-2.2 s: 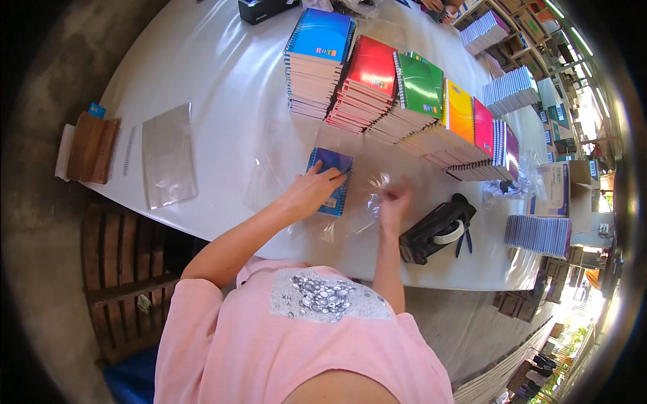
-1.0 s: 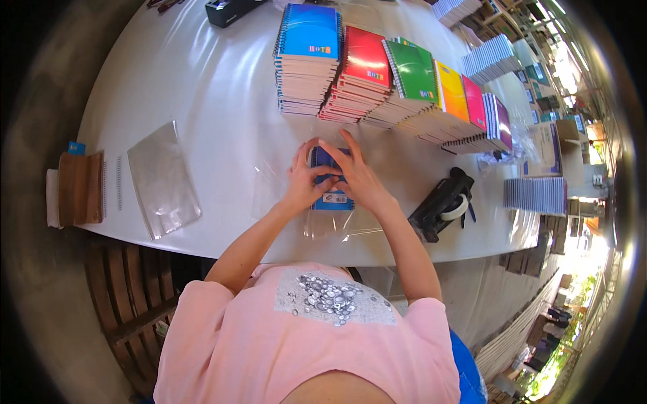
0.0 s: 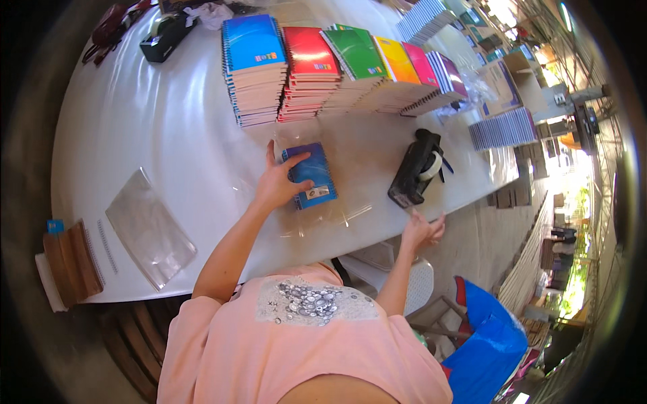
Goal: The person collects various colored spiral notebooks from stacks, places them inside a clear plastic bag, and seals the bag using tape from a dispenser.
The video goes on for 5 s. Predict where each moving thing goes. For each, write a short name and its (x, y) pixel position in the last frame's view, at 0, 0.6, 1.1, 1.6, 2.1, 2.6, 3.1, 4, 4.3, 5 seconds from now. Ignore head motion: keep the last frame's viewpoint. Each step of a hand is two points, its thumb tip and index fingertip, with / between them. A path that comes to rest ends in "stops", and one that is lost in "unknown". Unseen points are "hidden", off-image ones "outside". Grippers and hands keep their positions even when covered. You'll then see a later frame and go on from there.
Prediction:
left hand: (309, 188)/(305, 155) (307, 187)/(298, 153) (331, 216)/(281, 174) (305, 212)/(313, 188) (301, 210)/(322, 191) (306, 159)/(315, 147) (298, 212)/(315, 184) (285, 220)/(324, 193) (279, 220)/(321, 193) (321, 181)/(312, 164)
right hand: (410, 211)/(417, 210) (306, 172)/(321, 121) (314, 201)/(320, 163) (340, 199)/(358, 166) (335, 203)/(330, 184) (332, 195)/(324, 186) (342, 209)/(342, 186) (414, 193)/(415, 192) (323, 178)/(322, 122) (327, 189)/(321, 175)

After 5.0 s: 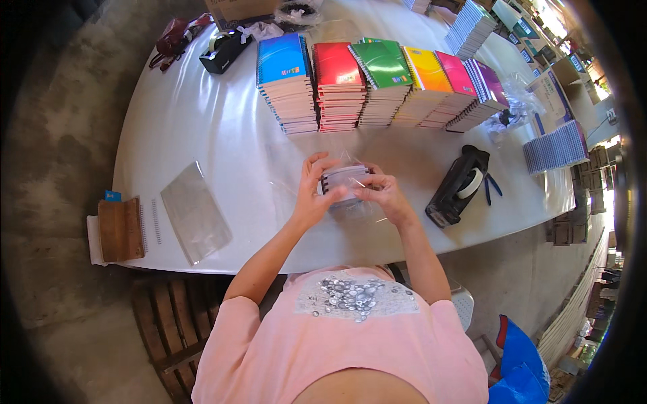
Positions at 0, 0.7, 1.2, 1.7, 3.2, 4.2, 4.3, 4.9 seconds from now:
bundle of spiral notebooks with blue and purple covers: (345, 184) (346, 189) (353, 184) (353, 183) (355, 188) (333, 191) (336, 188) (336, 183)
clear plastic wrapping sheet: (345, 187) (346, 189) (353, 184) (353, 183) (365, 188) (337, 197) stops
left hand: (348, 187)/(341, 170) (347, 194)/(341, 159) (345, 201)/(355, 191) (344, 201)/(353, 189) (323, 213)/(320, 172) (320, 215)/(338, 186) (320, 215)/(342, 184) (319, 223)/(341, 186)
right hand: (356, 196)/(354, 183) (356, 182)/(355, 175) (459, 210)/(464, 209) (452, 227)/(451, 223) (355, 202)/(361, 174) (365, 220)/(339, 194) (368, 218)/(344, 193) (362, 131)/(361, 127)

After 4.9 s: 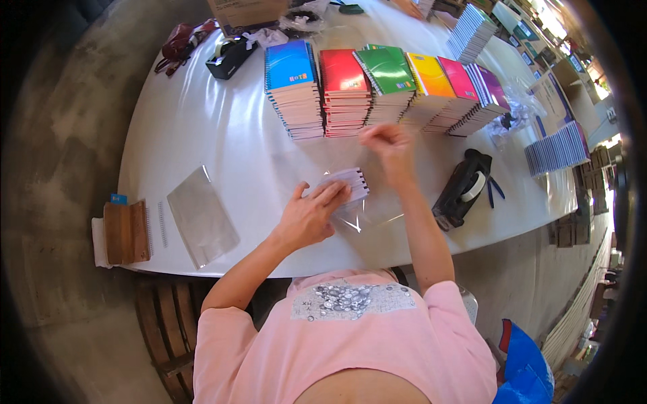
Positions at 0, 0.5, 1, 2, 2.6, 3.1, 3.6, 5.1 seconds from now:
clear plastic wrapping sheet: (345, 197) (348, 198) (350, 200) (351, 202) (343, 182) (345, 190) stops
right hand: (367, 137)/(366, 132) (459, 209)/(455, 212) (453, 231)/(452, 227) (363, 208)/(342, 193) (343, 189)/(367, 133) (358, 171)/(350, 162) (354, 185)/(357, 175) (471, 219)/(461, 215)

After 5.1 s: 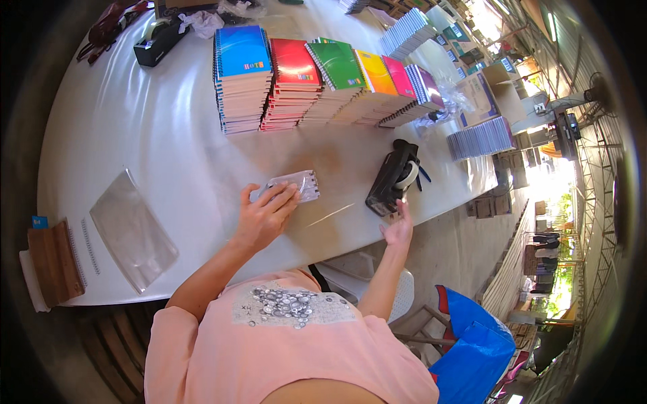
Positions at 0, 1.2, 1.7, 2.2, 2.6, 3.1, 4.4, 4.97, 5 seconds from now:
bundle of spiral notebooks with blue and purple covers: (293, 189) (294, 191) (315, 197) (439, 220) (434, 180) (445, 177) stops
clear plastic wrapping sheet: (293, 189) (294, 191) (315, 197) (439, 220) (434, 180) (445, 177) stops
stack of assorted colored spiral notebooks: hidden hidden hidden hidden hidden hidden (230, 150) (265, 191) (265, 188)
red spiral notebook: hidden hidden hidden hidden hidden (292, 61) (292, 61) (305, 66) (305, 62)
left hand: (290, 206)/(296, 196) (282, 205)/(296, 181) (304, 241)/(334, 240) (279, 216)/(261, 189) (274, 229)/(255, 199) (231, 138)/(194, 123) (217, 143)/(205, 128) (244, 178)/(266, 180) (243, 174)/(265, 177)
right hand: (406, 203)/(395, 199) (297, 200)/(293, 219) (359, 212)/(341, 192) (453, 231)/(453, 221) (445, 185)/(443, 182) (439, 103)/(440, 91) (266, 184)/(242, 153) (323, 81)/(317, 69) (330, 76)/(324, 67)

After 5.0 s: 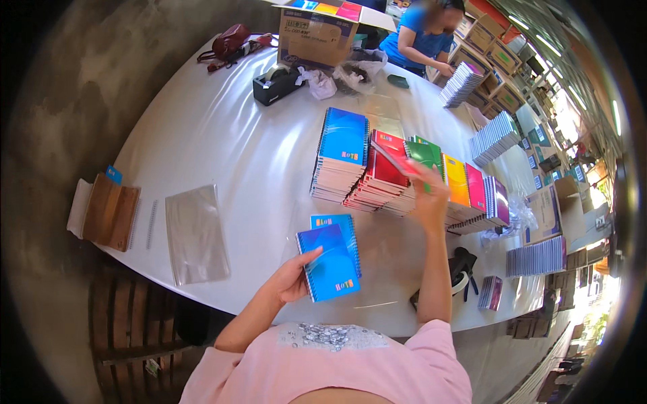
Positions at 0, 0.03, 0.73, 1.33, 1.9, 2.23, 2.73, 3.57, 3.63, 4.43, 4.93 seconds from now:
stack of assorted colored spiral notebooks: (330, 260) (330, 257) (331, 252) (339, 260) (362, 252) (358, 250) (367, 242) (378, 252) (369, 252) (365, 257) (356, 251)
red spiral notebook: (398, 164) (399, 161) (336, 256) (353, 275) (360, 279) (365, 281) hidden hidden hidden hidden hidden
green spiral notebook: (426, 159) (426, 159) (418, 181) (334, 254) (342, 244) (340, 241) hidden hidden hidden hidden hidden
yellow spiral notebook: (457, 181) (457, 181) (457, 181) (457, 181) (375, 248) (368, 248) (389, 235) (403, 245) (397, 241) (395, 244) hidden
pink spiral notebook: (475, 187) (475, 187) (475, 187) (475, 187) (475, 187) (480, 188) (364, 239) (357, 229) (351, 230) (357, 225) (343, 219)
purple spiral notebook: hidden hidden (502, 201) (502, 201) (502, 201) (502, 201) (502, 201) (381, 252) (372, 254) (384, 249) (376, 253)
purple spiral notebook: hidden hidden hidden hidden hidden hidden hidden (505, 203) (505, 203) (387, 262) (365, 257)
left hand: (317, 243)/(334, 250) (317, 239)/(334, 247) (326, 258)/(329, 248) (329, 268)/(337, 256) (352, 263)/(356, 254) (351, 256)/(356, 248) (349, 243)/(361, 242) (364, 251)/(370, 247) (364, 257)/(370, 251) (355, 251)/(366, 255) (345, 244)/(355, 250)
right hand: (409, 181)/(407, 169) (416, 180)/(413, 169) (425, 209)/(424, 188) (424, 216)/(429, 183) (369, 285)/(370, 271) (473, 215)/(484, 192) (368, 287)/(366, 272) (396, 287)/(394, 276) (398, 285)/(396, 272) (378, 295)/(376, 273) (463, 214)/(464, 202)

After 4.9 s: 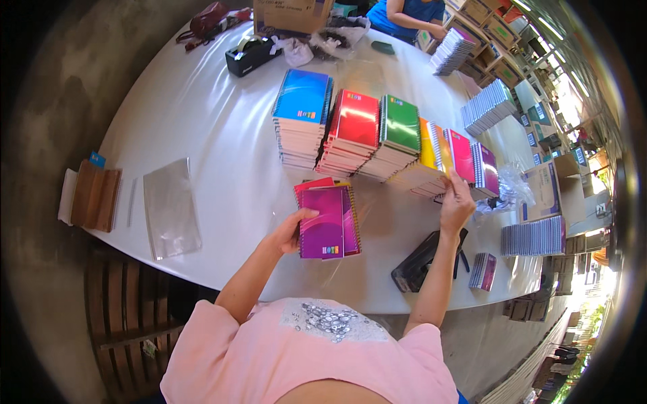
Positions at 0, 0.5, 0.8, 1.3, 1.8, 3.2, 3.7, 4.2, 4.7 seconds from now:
stack of assorted colored spiral notebooks: (328, 219) (334, 223) (340, 238) (331, 229) (308, 239) (321, 237) (328, 234) (329, 229) (388, 245)
pink spiral notebook: (312, 186) (324, 188) (326, 199) (311, 193) (296, 203) hidden hidden hidden hidden
purple spiral notebook: (350, 222) (355, 227) (362, 256) (357, 246) (330, 263) hidden hidden hidden hidden
yellow spiral notebook: (436, 147) (458, 151) (338, 238) (331, 230) (325, 249) hidden hidden hidden hidden
purple spiral notebook: (488, 170) (488, 170) (488, 170) (494, 177) (304, 237) hidden hidden hidden hidden
clear plastic wrapping sheet: hidden hidden hidden hidden hidden (262, 224) (262, 224) (265, 230) (308, 227)
left hand: (315, 212)/(327, 218) (317, 199)/(338, 209) (323, 226)/(344, 229) (318, 216)/(337, 221) (285, 213)/(317, 221) (321, 262)/(311, 211) (327, 257)/(316, 214) (268, 242)/(252, 219) (310, 246)/(312, 216)
right hand: (446, 180)/(447, 167) (469, 181)/(473, 171) (377, 206)/(361, 190) (484, 209)/(498, 191) (351, 223)/(328, 218) (314, 255)/(334, 220) (318, 249)/(332, 224) (316, 243)/(328, 223) (366, 252)/(390, 235)

